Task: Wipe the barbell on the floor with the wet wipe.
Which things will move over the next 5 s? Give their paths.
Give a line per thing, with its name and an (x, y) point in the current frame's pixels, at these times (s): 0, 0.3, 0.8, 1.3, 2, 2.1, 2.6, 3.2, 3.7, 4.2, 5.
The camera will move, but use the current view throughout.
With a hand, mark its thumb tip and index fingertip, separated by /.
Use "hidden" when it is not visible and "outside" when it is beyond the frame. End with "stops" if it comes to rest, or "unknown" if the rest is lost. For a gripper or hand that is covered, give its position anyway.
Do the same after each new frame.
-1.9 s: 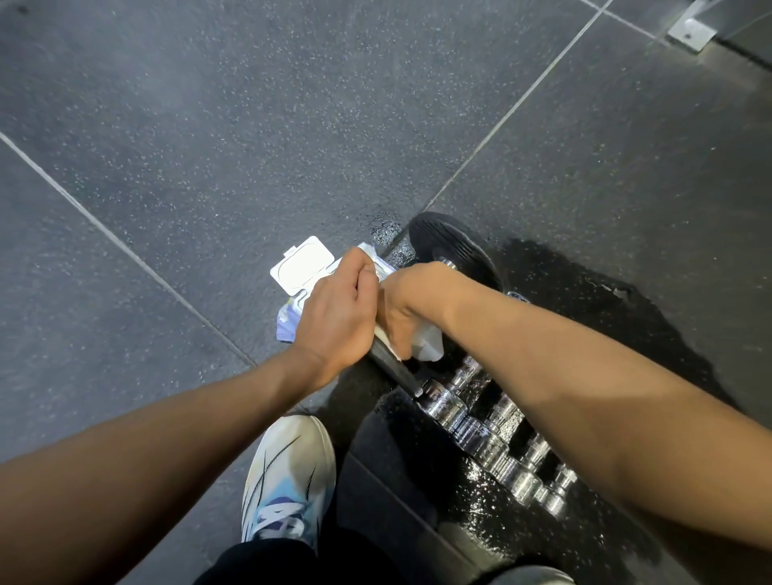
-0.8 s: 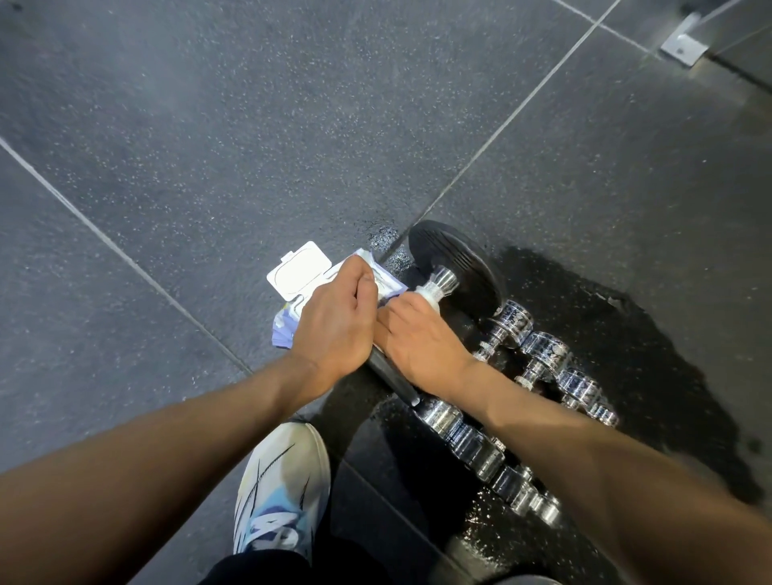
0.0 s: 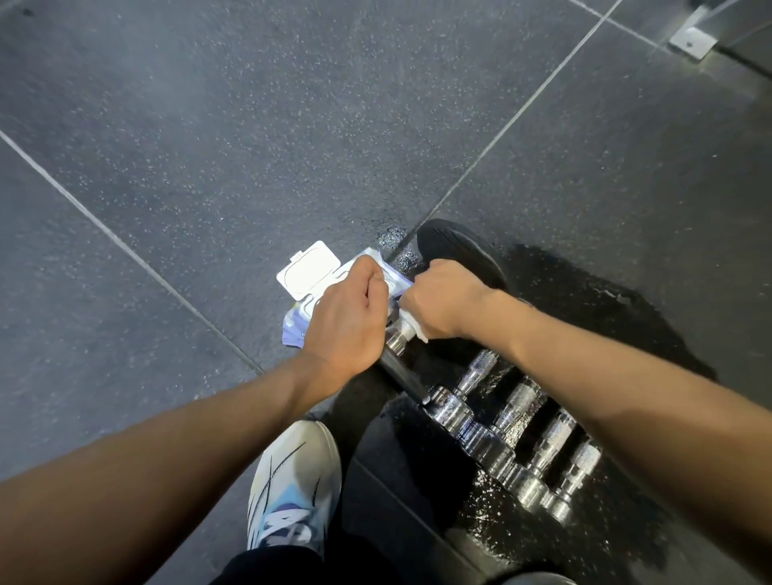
white wet wipe: (414, 324) (407, 336) (400, 352) (412, 325) (433, 292) (399, 354) (413, 327) (436, 284) (429, 353) (415, 321) (428, 359)
right hand: (424, 312)/(427, 316) (411, 327)/(410, 327) (404, 333)/(394, 326) (414, 308)/(416, 308) (398, 325)/(390, 327) (407, 334)/(393, 328) (433, 327)/(433, 315) (402, 321)/(392, 319) (427, 343)/(416, 333) (421, 310)/(413, 309) (442, 373)/(404, 356)

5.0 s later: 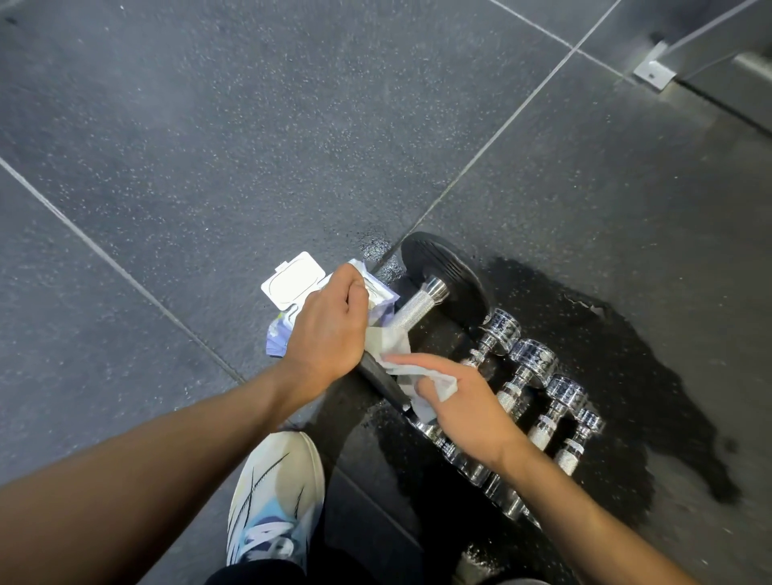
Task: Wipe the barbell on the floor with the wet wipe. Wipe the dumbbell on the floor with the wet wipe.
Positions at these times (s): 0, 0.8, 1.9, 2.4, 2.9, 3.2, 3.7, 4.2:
white wet wipe: (410, 368) (452, 321) (439, 323) (405, 350) (431, 338) (418, 351) (459, 359) (565, 327)
right hand: (423, 381)/(387, 364) (470, 321)/(475, 313) (446, 325)/(435, 332) (413, 338)/(397, 327) (439, 335)/(431, 313) (429, 353)/(420, 335) (478, 358)/(456, 344) (593, 321)/(579, 309)

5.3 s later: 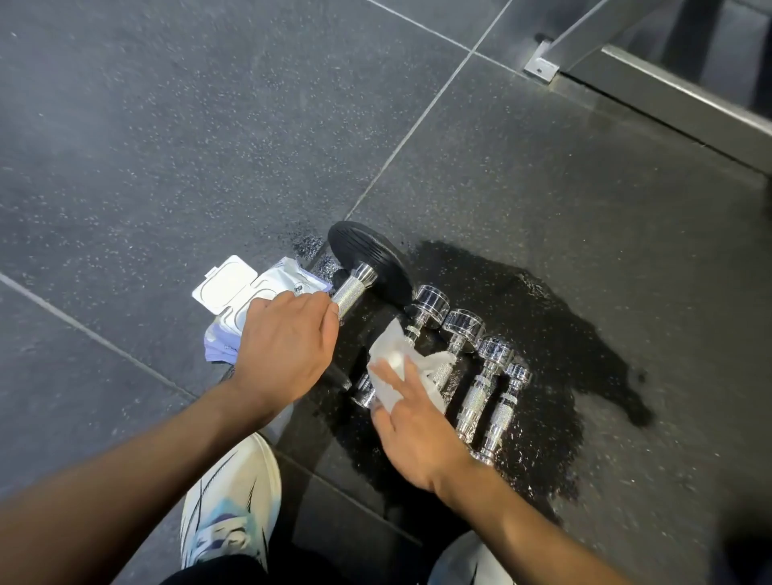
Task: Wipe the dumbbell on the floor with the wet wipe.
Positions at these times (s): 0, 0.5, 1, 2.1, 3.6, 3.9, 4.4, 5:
white wet wipe: (399, 362) (380, 366) (382, 366) (358, 387) (391, 373) (399, 357) (395, 369) (399, 358)
right hand: (373, 400)/(383, 409) (365, 422)/(358, 388) (378, 429)/(363, 386) (357, 411)/(374, 382) (398, 407)/(396, 395) (396, 378)/(391, 376) (382, 355)/(382, 357) (424, 331)/(407, 342)

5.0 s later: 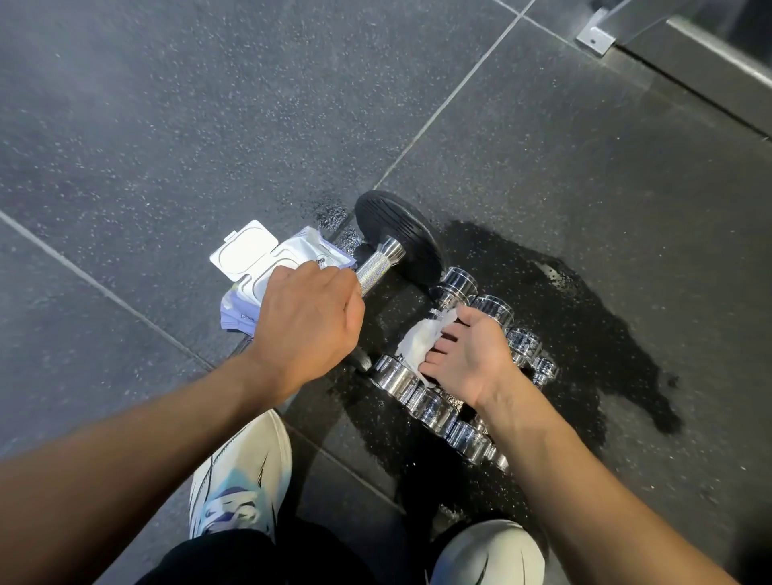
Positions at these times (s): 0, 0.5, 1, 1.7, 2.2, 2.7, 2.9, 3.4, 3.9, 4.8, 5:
white wet wipe: (422, 341) (420, 332) (413, 336) (420, 322) (433, 343) (477, 293) (440, 313) (464, 272) (394, 347) (407, 361) (413, 348)
right hand: (451, 316)/(431, 326) (419, 337)/(444, 314) (410, 335)/(413, 332) (430, 309)/(429, 318) (448, 346)/(432, 329) (436, 323)/(456, 312) (421, 353)/(417, 365) (439, 328)/(445, 293) (410, 369)/(390, 340) (423, 371)/(416, 347) (416, 373)/(410, 340)

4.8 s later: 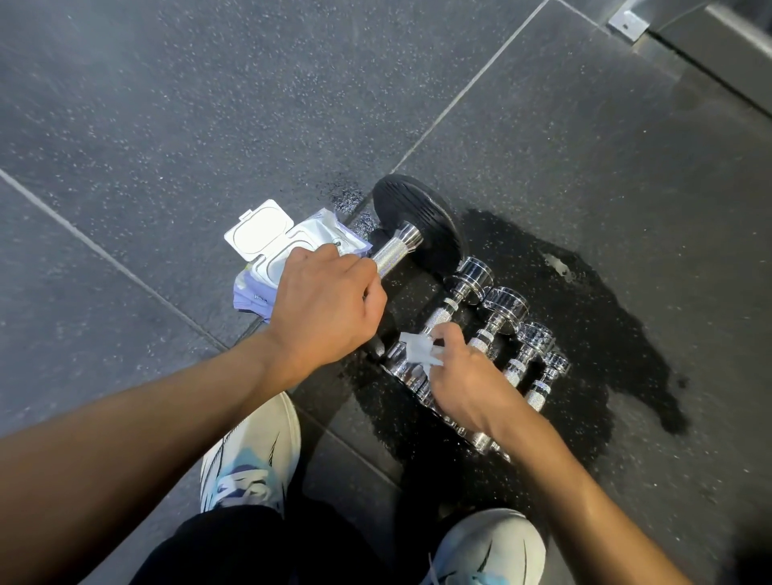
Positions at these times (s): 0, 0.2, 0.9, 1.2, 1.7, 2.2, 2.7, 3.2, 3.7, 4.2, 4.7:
white wet wipe: (421, 350) (427, 337) (398, 356) (398, 345) (398, 357) (374, 357) (406, 360) (409, 375) (406, 374) (378, 362) (400, 365)
right hand: (436, 361)/(430, 336) (429, 362)/(425, 329) (391, 381)/(388, 336) (376, 387)/(392, 350) (398, 385)/(398, 351) (378, 372)/(388, 344) (404, 389)/(424, 355) (397, 386)/(420, 349) (390, 378)/(419, 345) (379, 378)/(393, 352) (390, 372)/(395, 345)

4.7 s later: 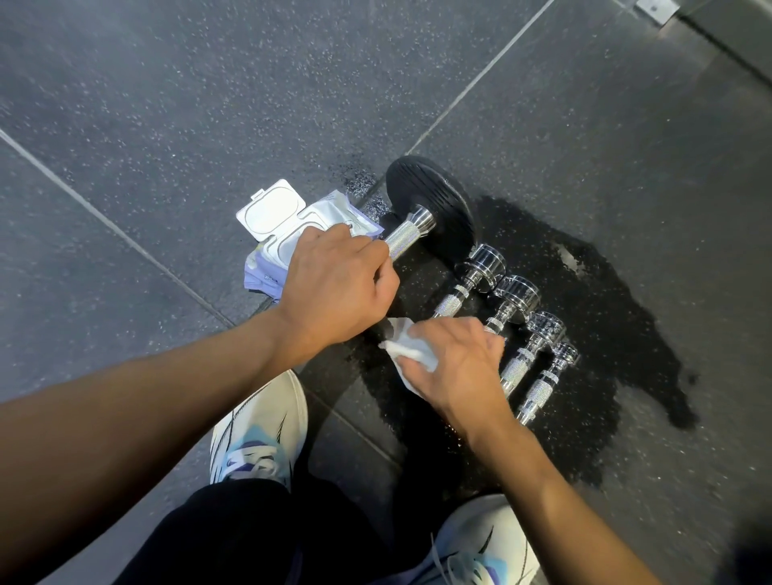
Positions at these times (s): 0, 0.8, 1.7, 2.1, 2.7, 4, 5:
white wet wipe: (409, 350) (435, 362) (396, 355) (411, 333) (383, 366) (437, 299) (441, 329)
right hand: (398, 355)/(404, 329) (445, 345)/(445, 344) (399, 394)/(394, 382) (419, 375)/(410, 349) (392, 406)/(383, 376) (458, 342)/(433, 300) (462, 351)/(442, 327)

